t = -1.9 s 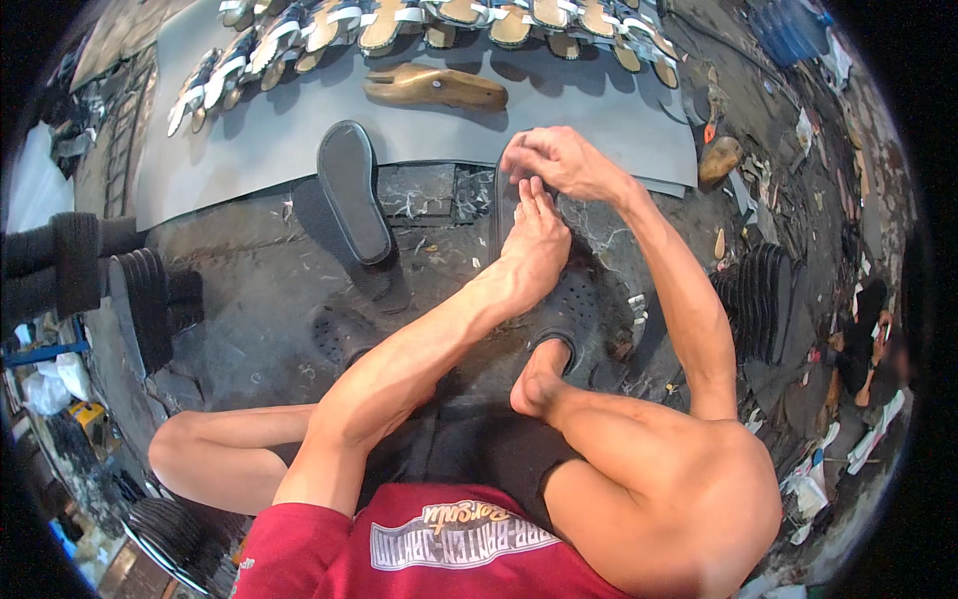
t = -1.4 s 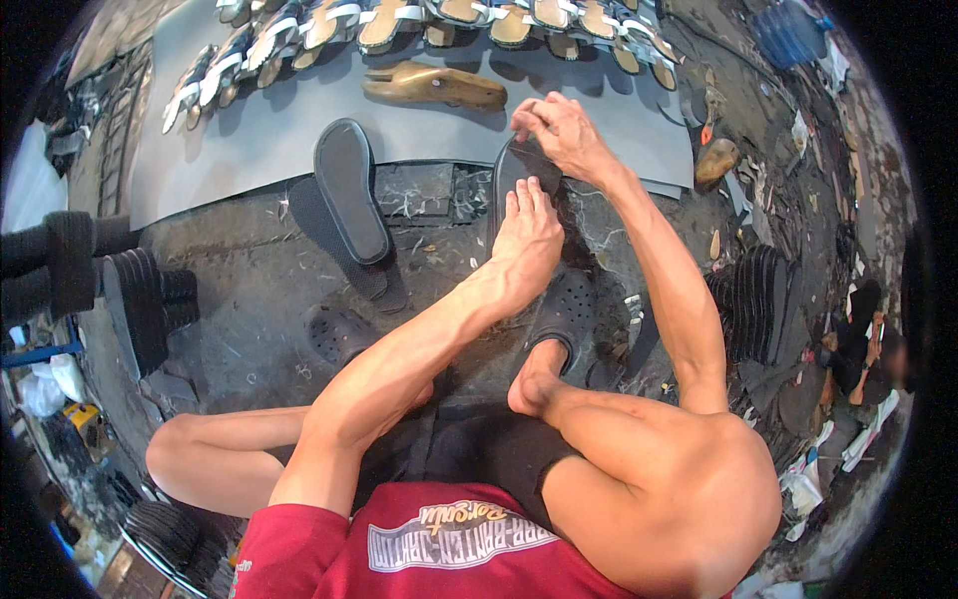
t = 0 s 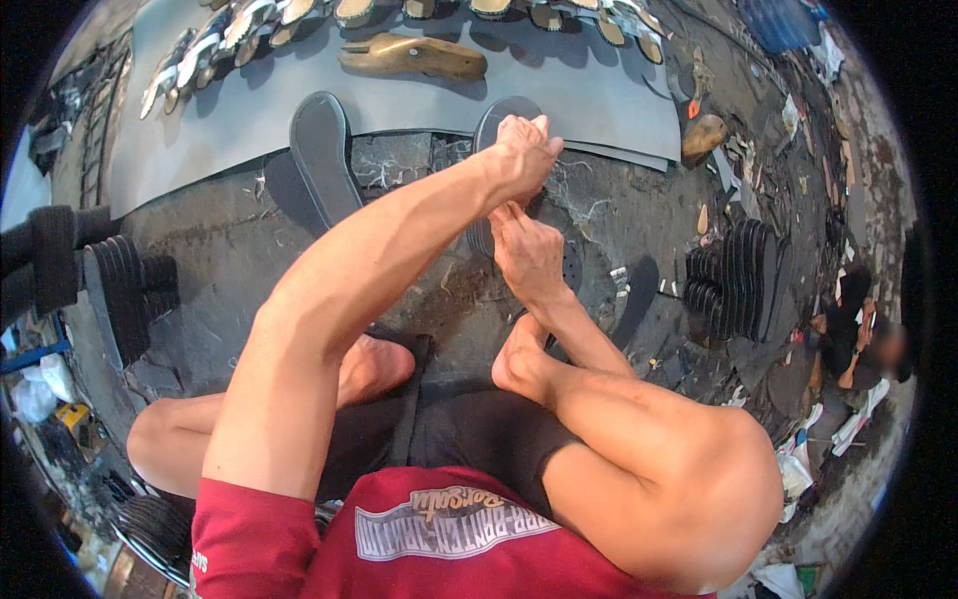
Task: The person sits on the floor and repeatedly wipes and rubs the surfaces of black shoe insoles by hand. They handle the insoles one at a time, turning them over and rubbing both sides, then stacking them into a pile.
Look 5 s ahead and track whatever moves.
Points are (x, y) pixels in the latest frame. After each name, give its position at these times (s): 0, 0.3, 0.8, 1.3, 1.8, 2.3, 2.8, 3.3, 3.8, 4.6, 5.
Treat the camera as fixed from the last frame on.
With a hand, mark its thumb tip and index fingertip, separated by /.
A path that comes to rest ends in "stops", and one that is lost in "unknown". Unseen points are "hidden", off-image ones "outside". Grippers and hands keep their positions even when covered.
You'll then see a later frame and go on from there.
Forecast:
thick black shoe sole: (498, 177) (498, 177) (498, 177) (493, 168) (321, 159) stops
left hand: (515, 196)/(540, 148) (507, 224)/(541, 147) (503, 227)/(540, 146) (534, 252)/(472, 179) (367, 188)/(333, 159) (504, 144)/(500, 100) (506, 139)/(500, 96) (509, 136)/(502, 96) (508, 138)/(510, 94) (514, 213)/(509, 170) (510, 208)/(512, 159)
right hand: (490, 224)/(490, 204) (491, 262)/(487, 243) (557, 210)/(548, 210) (492, 211)/(530, 183) (479, 223)/(526, 188) (471, 222)/(520, 186) (466, 220)/(520, 182) (485, 263)/(519, 212) (490, 258)/(518, 217) (475, 136)/(481, 151) (482, 101)/(483, 113)

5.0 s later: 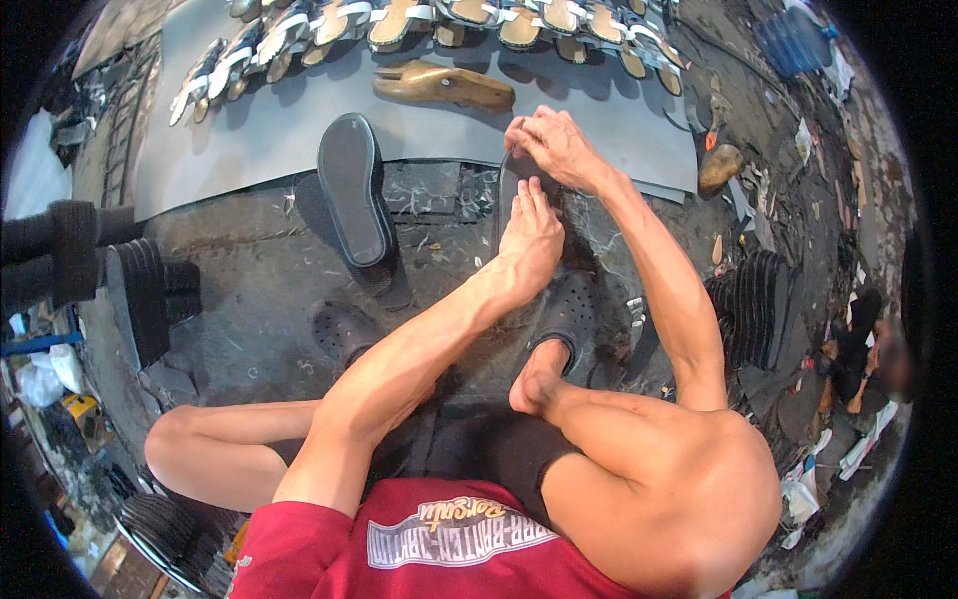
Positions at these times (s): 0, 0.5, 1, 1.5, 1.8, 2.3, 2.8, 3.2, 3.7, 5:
thin black insole template with white label: (524, 202) (524, 202) (524, 202) (524, 202) (524, 202) (524, 202) (538, 189) (527, 200) (527, 198) (522, 207)
thick black shoe sole: (519, 207) (519, 207) (519, 207) (519, 207) (519, 207) (519, 207) (513, 199) (348, 182) stops
left hand: (534, 239)/(537, 191) (519, 236)/(533, 191) (525, 232)/(553, 168) (525, 229)/(561, 166) (521, 247)/(562, 165) (533, 266)/(515, 171) (523, 274)/(493, 207) (372, 227)/(331, 198) (526, 179)/(527, 137) (532, 171)/(526, 133)
right hand: (511, 134)/(511, 145) (575, 174)/(570, 172) (512, 312)/(510, 298) (505, 255)/(505, 236) (517, 304)/(516, 294) (578, 226)/(571, 237) (518, 228)/(560, 208) (501, 245)/(548, 216) (489, 244)/(538, 211) (511, 287)/(536, 246)

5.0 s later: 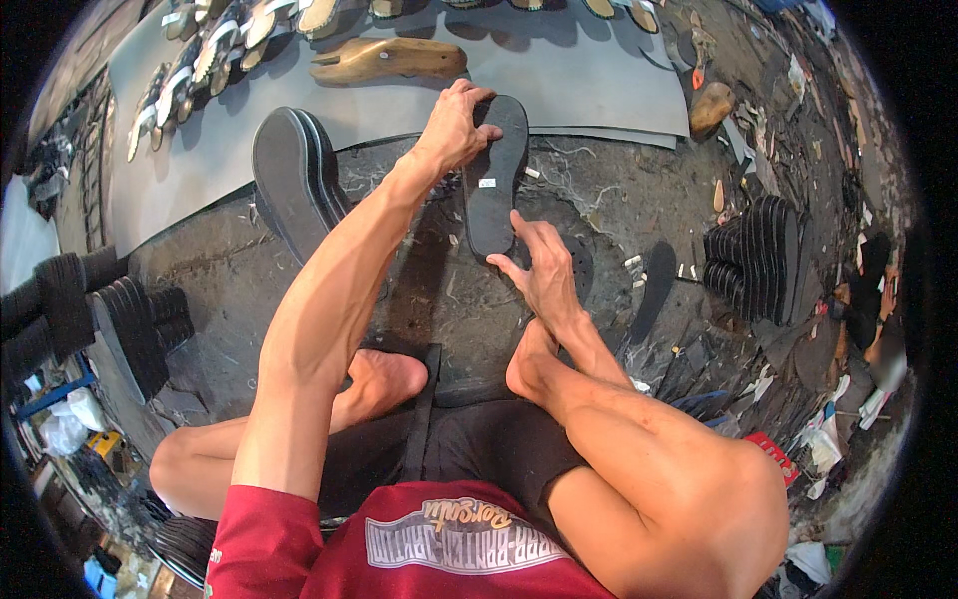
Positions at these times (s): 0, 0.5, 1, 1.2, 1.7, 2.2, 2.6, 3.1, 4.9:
thin silver marking pen: hidden hidden (583, 96) (506, 102) (546, 117) (549, 127) (541, 113) hidden hidden
left hand: (501, 132)/(490, 92) (496, 205)/(513, 147) (519, 212)/(515, 169) (507, 203)/(506, 157) (487, 226)/(508, 153) (488, 222)/(508, 153) (503, 200)/(505, 157) (523, 212)/(513, 176) (524, 184)/(516, 144)
right hand: (494, 261)/(515, 214) (496, 260)/(519, 214) (579, 87)/(563, 107) (507, 80)/(502, 98) (524, 133)/(530, 120) (525, 131)/(530, 116) (548, 103)/(543, 109) (463, 137)/(468, 146) (481, 231)/(479, 202)

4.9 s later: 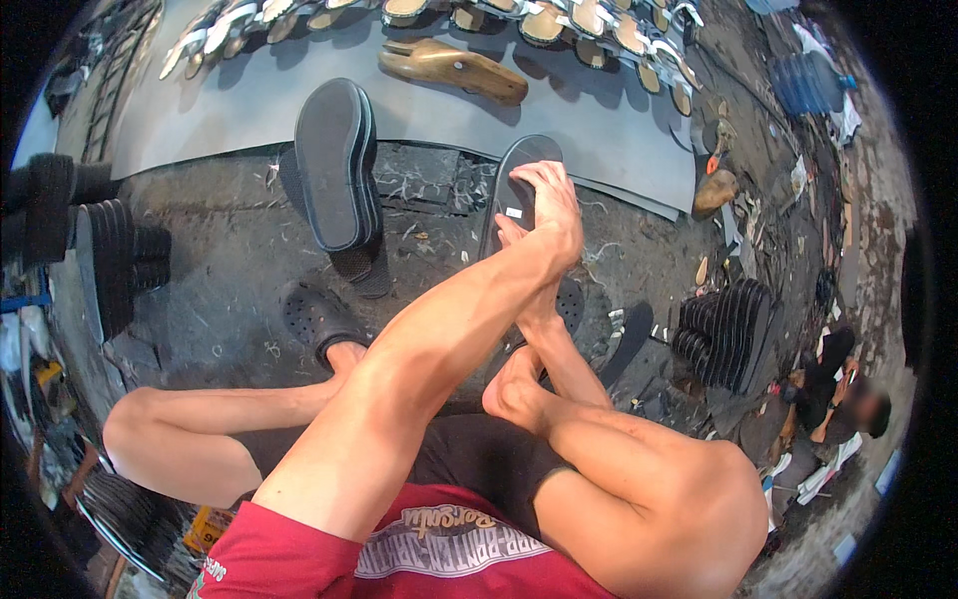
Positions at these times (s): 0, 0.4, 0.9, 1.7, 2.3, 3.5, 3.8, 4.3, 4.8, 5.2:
thin black insole template with white label: (519, 202) (519, 202) (519, 202) (519, 202) (546, 183) (517, 196) (517, 194) (519, 202) stops
thick black shoe sole: (515, 207) (515, 207) (515, 207) (515, 207) (509, 194) (321, 149) stops
left hand: (537, 219)/(540, 180) (539, 218)/(547, 173) (511, 239)/(548, 175) (512, 256)/(521, 179) (502, 263)/(486, 190) (516, 174)/(524, 133) (519, 173)/(525, 133) (520, 171)/(526, 132) (525, 172)/(529, 131) (524, 175)/(545, 143)
right hand: (496, 251)/(500, 224) (493, 272)/(495, 248) (527, 280)/(527, 276) (585, 217)/(570, 222) (519, 215)/(552, 209) (477, 231)/(536, 205) (477, 232)/(535, 204) (507, 245)/(538, 216) (492, 279)/(525, 239) (492, 279)/(525, 240)

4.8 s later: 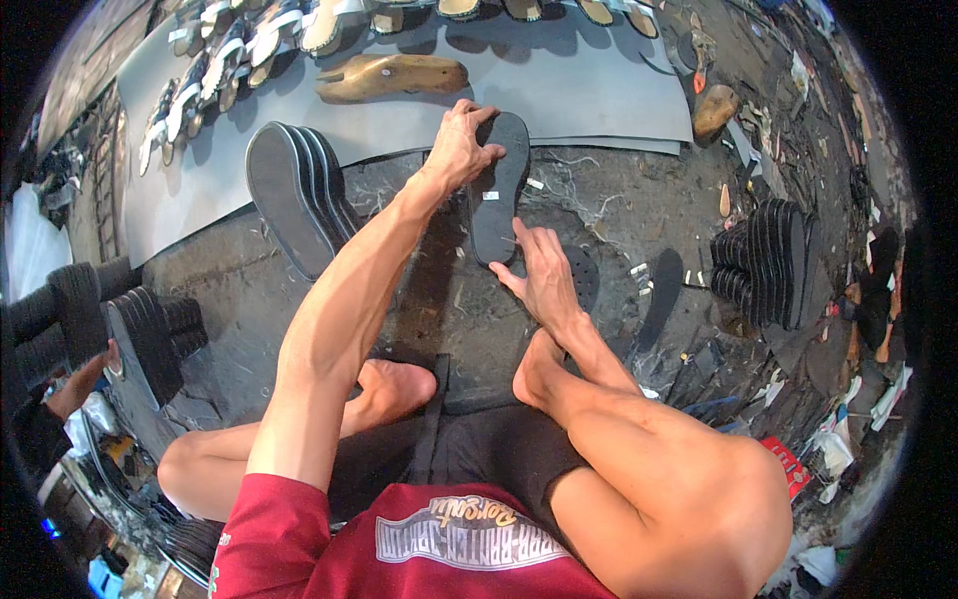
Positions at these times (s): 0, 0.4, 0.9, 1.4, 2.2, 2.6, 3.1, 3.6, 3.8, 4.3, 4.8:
thin silver marking pen: hidden hidden hidden hidden (526, 112) hidden hidden hidden hidden (539, 186) hidden
left hand: (502, 152)/(494, 109) (501, 156)/(510, 117) (496, 219)/(507, 171) (522, 228)/(521, 199) (514, 217)/(511, 169) (496, 232)/(514, 170) (527, 201)/(521, 155) (535, 190)/(529, 152) (527, 195)/(533, 153) (497, 231)/(511, 160) (516, 251)/(478, 193)
right hand: (497, 269)/(519, 221) (498, 269)/(519, 221) (540, 218)/(540, 203) (474, 160)/(477, 175) (526, 104)/(523, 108) (527, 244)/(523, 235) (493, 237)/(485, 214) (494, 249)/(491, 232) (501, 279)/(493, 265) (553, 192)/(546, 196) (491, 207)/(529, 186)

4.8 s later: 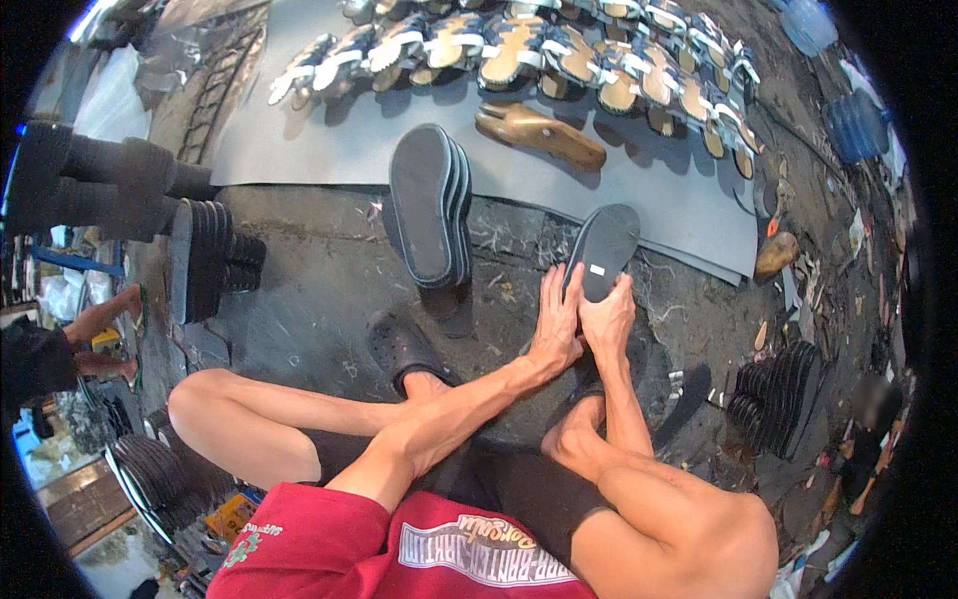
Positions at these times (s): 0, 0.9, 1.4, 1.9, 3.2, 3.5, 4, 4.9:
thin black insole template with white label: (605, 255) (685, 361) (666, 378) stops
thick black shoe sole: (587, 262) (421, 197) hidden hidden hidden hidden hidden hidden
stack of black shoe soles: (431, 207) (434, 205) (522, 212) (574, 323) (125, 254) (147, 273) (189, 249) hidden
left hand: (585, 326)/(577, 265) (424, 205)/(430, 208) (531, 272)/(479, 200) (555, 367)/(528, 293) (125, 292)/(137, 255) (135, 265)/(153, 267) (176, 255)/(186, 259) (256, 98)/(266, 94)
right hand: (579, 281)/(615, 275) (681, 374)/(703, 371) (692, 292)/(690, 287) (652, 281)/(640, 252) (698, 306)/(697, 305) (676, 316)/(682, 315) (689, 347)/(695, 349) (764, 473)/(752, 464)

